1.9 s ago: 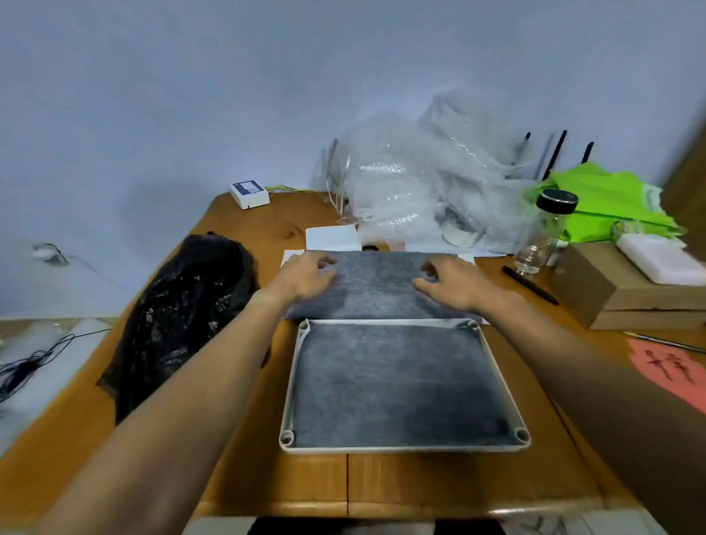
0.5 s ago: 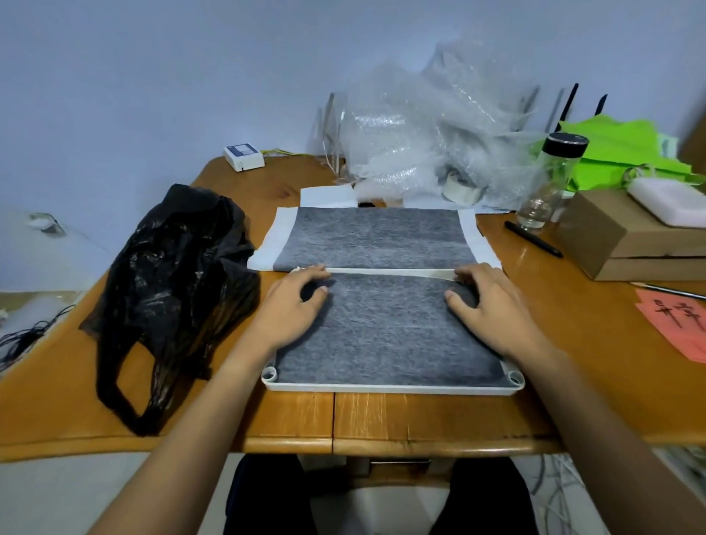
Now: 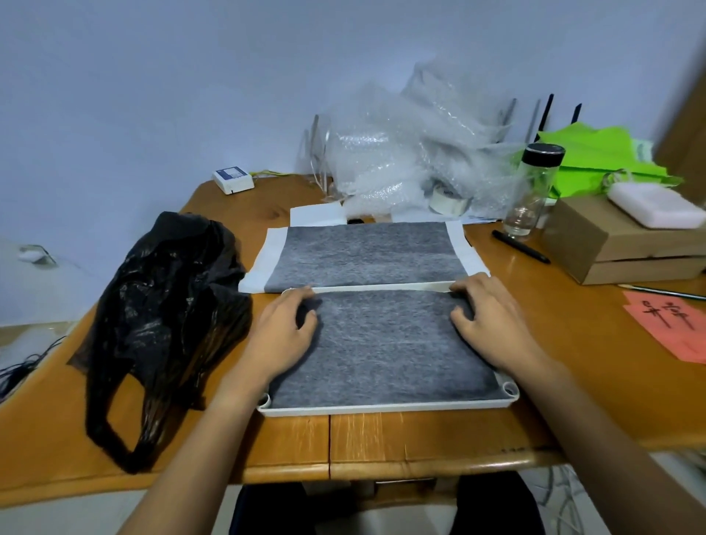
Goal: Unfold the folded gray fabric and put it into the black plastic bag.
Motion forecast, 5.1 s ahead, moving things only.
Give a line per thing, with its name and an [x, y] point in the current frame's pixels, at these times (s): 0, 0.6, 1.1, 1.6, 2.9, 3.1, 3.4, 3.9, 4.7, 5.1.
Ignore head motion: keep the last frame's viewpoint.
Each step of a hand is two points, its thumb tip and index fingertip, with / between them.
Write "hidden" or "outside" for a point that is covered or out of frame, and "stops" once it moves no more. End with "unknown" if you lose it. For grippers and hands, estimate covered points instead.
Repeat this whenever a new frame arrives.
gray fabric with white edges: [386, 347] [386, 347] [386, 347] [380, 344] [385, 341] [382, 341] [377, 343] [348, 348] [327, 359] [325, 359]
left hand: [312, 314]/[314, 295] [313, 323]/[317, 302] [314, 325]/[317, 301] [314, 323]/[315, 300] [317, 325]/[314, 312] [334, 325]/[316, 316] [357, 352]/[323, 315] [340, 382]/[319, 314] [290, 348]/[276, 320] [295, 381]/[300, 339]
right hand: [452, 306]/[452, 287] [441, 310]/[445, 287] [456, 292]/[454, 289] [453, 282]/[451, 275] [457, 318]/[476, 317] [449, 291]/[448, 302] [415, 269]/[416, 266] [331, 276]/[344, 241] [274, 331]/[294, 300] [308, 330]/[305, 308]

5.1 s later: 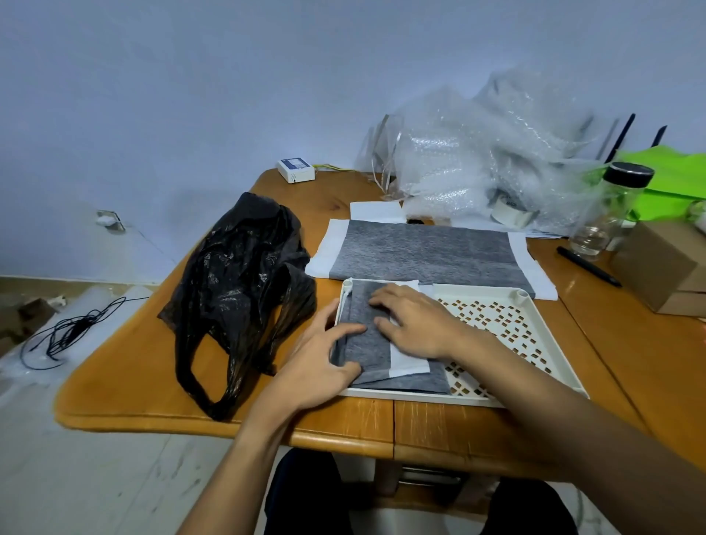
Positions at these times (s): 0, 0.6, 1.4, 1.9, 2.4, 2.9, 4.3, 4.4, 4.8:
gray fabric with white edges: [388, 347] [385, 343] [393, 337] [395, 336] [427, 264] [422, 268] [438, 274] [442, 274] [438, 250]
left hand: [360, 364]/[366, 325] [388, 384]/[355, 310] [385, 386]/[352, 311] [392, 383]/[362, 306] [410, 247]/[378, 227] [405, 265]/[403, 262] [394, 261]/[412, 255] [397, 250]/[416, 252] [405, 245]/[413, 241]
right hand: [374, 318]/[370, 297] [389, 326]/[385, 291] [427, 303]/[433, 290] [407, 322]/[403, 316] [444, 262]/[438, 248] [444, 263]/[441, 249] [473, 258]/[459, 254] [493, 241]/[469, 253] [503, 213]/[465, 234]

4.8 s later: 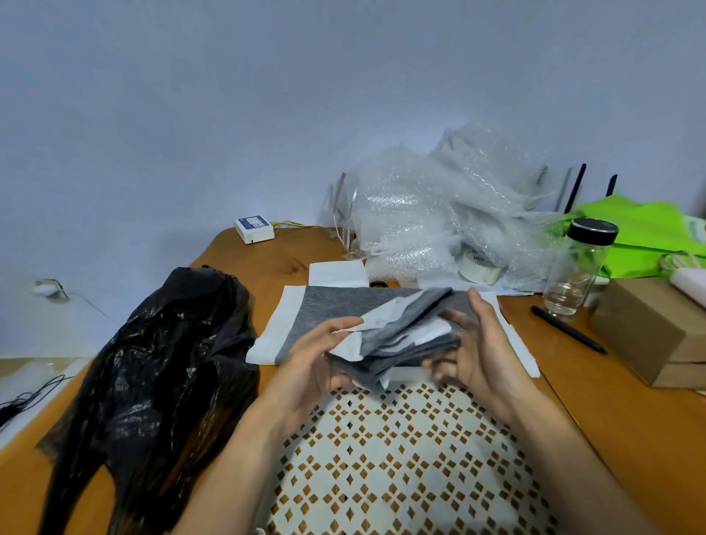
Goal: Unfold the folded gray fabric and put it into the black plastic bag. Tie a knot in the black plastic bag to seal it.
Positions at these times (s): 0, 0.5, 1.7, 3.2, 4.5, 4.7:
gray fabric with white edges: [394, 336] [396, 347] [397, 364] [403, 379] [255, 387] [259, 377]
left hand: [353, 335]/[365, 325] [384, 382]/[377, 338] [373, 364]/[374, 334] [360, 366]/[385, 357] [175, 396]/[198, 373] [31, 439]/[58, 411]
right hand: [462, 292]/[426, 309] [423, 320]/[405, 314] [403, 346]/[395, 336] [419, 367]/[403, 366] [273, 389]/[263, 372] [273, 382]/[263, 365]

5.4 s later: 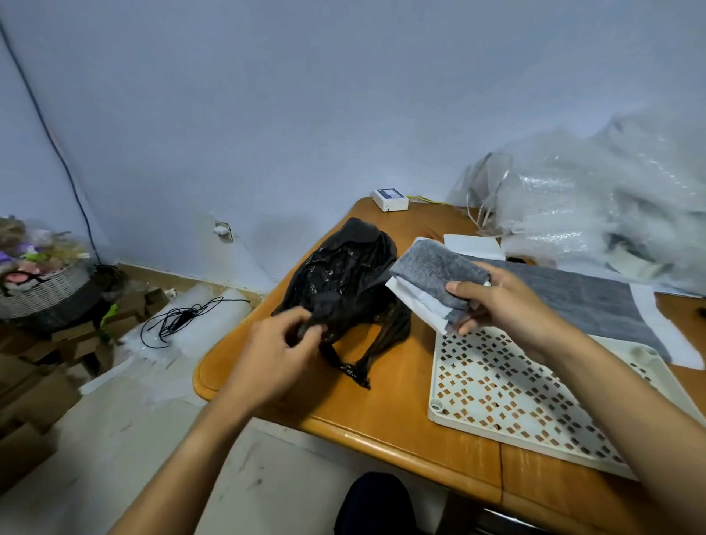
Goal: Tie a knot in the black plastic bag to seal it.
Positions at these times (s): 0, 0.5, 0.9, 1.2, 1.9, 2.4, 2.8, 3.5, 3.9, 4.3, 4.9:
gray fabric with white edges: [434, 281] [365, 310] [339, 281] [358, 258] [363, 254] hidden hidden hidden hidden hidden hidden
black plastic bag: [345, 287] [347, 282] [344, 269] [360, 260] [370, 250] [364, 277] [354, 276] [337, 256] [348, 253] [355, 267] [362, 263]
left hand: [319, 328]/[321, 335] [324, 206]/[334, 217] [342, 157]/[344, 177] [366, 134]/[360, 170] [366, 122]/[354, 158] [328, 233]/[329, 261] [320, 286]/[311, 313] [405, 280]/[398, 282] [381, 250]/[383, 259] [341, 211]/[351, 238] [355, 223]/[336, 261]
right hand: [446, 286]/[441, 279] [387, 303]/[380, 287] [362, 300]/[350, 283] [354, 294]/[344, 272] [370, 292]/[361, 277] [410, 311]/[466, 323] [433, 318]/[449, 328] [411, 263]/[382, 253] [372, 296]/[365, 222] [375, 276]/[360, 280] [340, 283]/[352, 227]

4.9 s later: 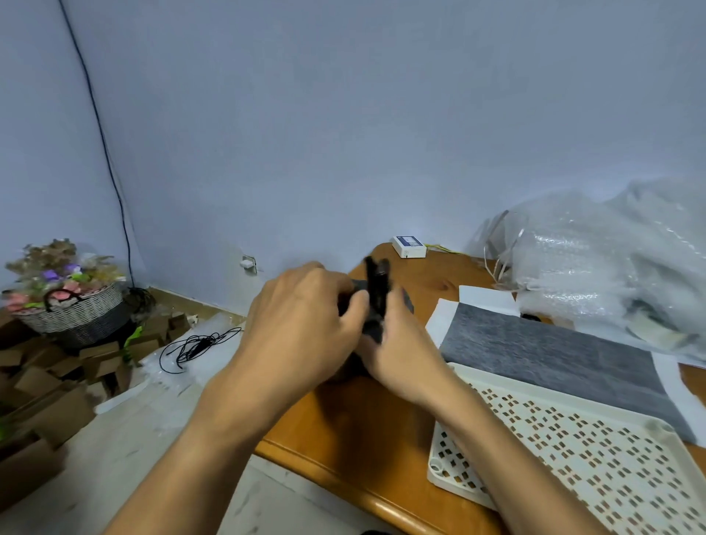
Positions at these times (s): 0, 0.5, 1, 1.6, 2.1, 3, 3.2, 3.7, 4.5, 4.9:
black plastic bag: [373, 314] [352, 310] [386, 337] [381, 353] [381, 344] [378, 360] [382, 355] [369, 338] [366, 327] [376, 340]
left hand: [366, 284]/[347, 316] [454, 357]/[423, 397] [420, 376]/[419, 322] [398, 314]/[408, 338] [436, 374]/[428, 398] [387, 335]/[407, 341] [351, 321]/[371, 320] [286, 303]/[295, 289] [427, 360]/[462, 352] [403, 410]/[399, 407]
right hand: [351, 333]/[366, 281] [337, 375]/[358, 396] [414, 298]/[406, 317] [433, 336]/[417, 329] [425, 310]/[402, 365] [418, 357]/[401, 357] [444, 350]/[432, 367] [468, 364]/[447, 371] [401, 383]/[399, 390] [390, 401]/[375, 383]

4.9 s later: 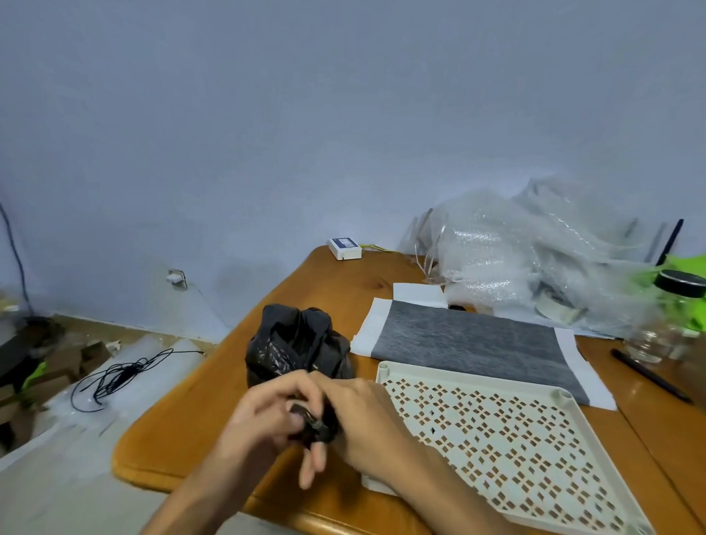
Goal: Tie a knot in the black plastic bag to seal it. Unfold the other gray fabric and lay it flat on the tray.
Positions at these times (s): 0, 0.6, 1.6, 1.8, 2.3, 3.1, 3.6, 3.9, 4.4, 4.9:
black plastic bag: [296, 351] [297, 360] [284, 323] [290, 309] [298, 306] [300, 310] stops
white perforated plastic tray: [491, 441] [491, 441] [491, 441] [491, 441] [491, 441] [491, 441] [491, 441] [493, 445] [507, 478] [504, 483]
left hand: [317, 423]/[317, 420] [328, 389]/[348, 413] [328, 320]/[316, 340] [335, 322]/[319, 323] [331, 316]/[318, 331] [328, 346]/[303, 351] [339, 361]/[311, 362] [420, 404]/[393, 366] [439, 437]/[406, 380] [432, 439]/[401, 379]
right hand: [316, 412]/[298, 395] [314, 432]/[300, 419] [295, 448]/[313, 444] [308, 434]/[321, 422] [318, 422]/[311, 404] [332, 427]/[321, 414] [500, 386]/[490, 370] [550, 425]/[555, 389] [568, 463]/[585, 418] [562, 468]/[583, 420]

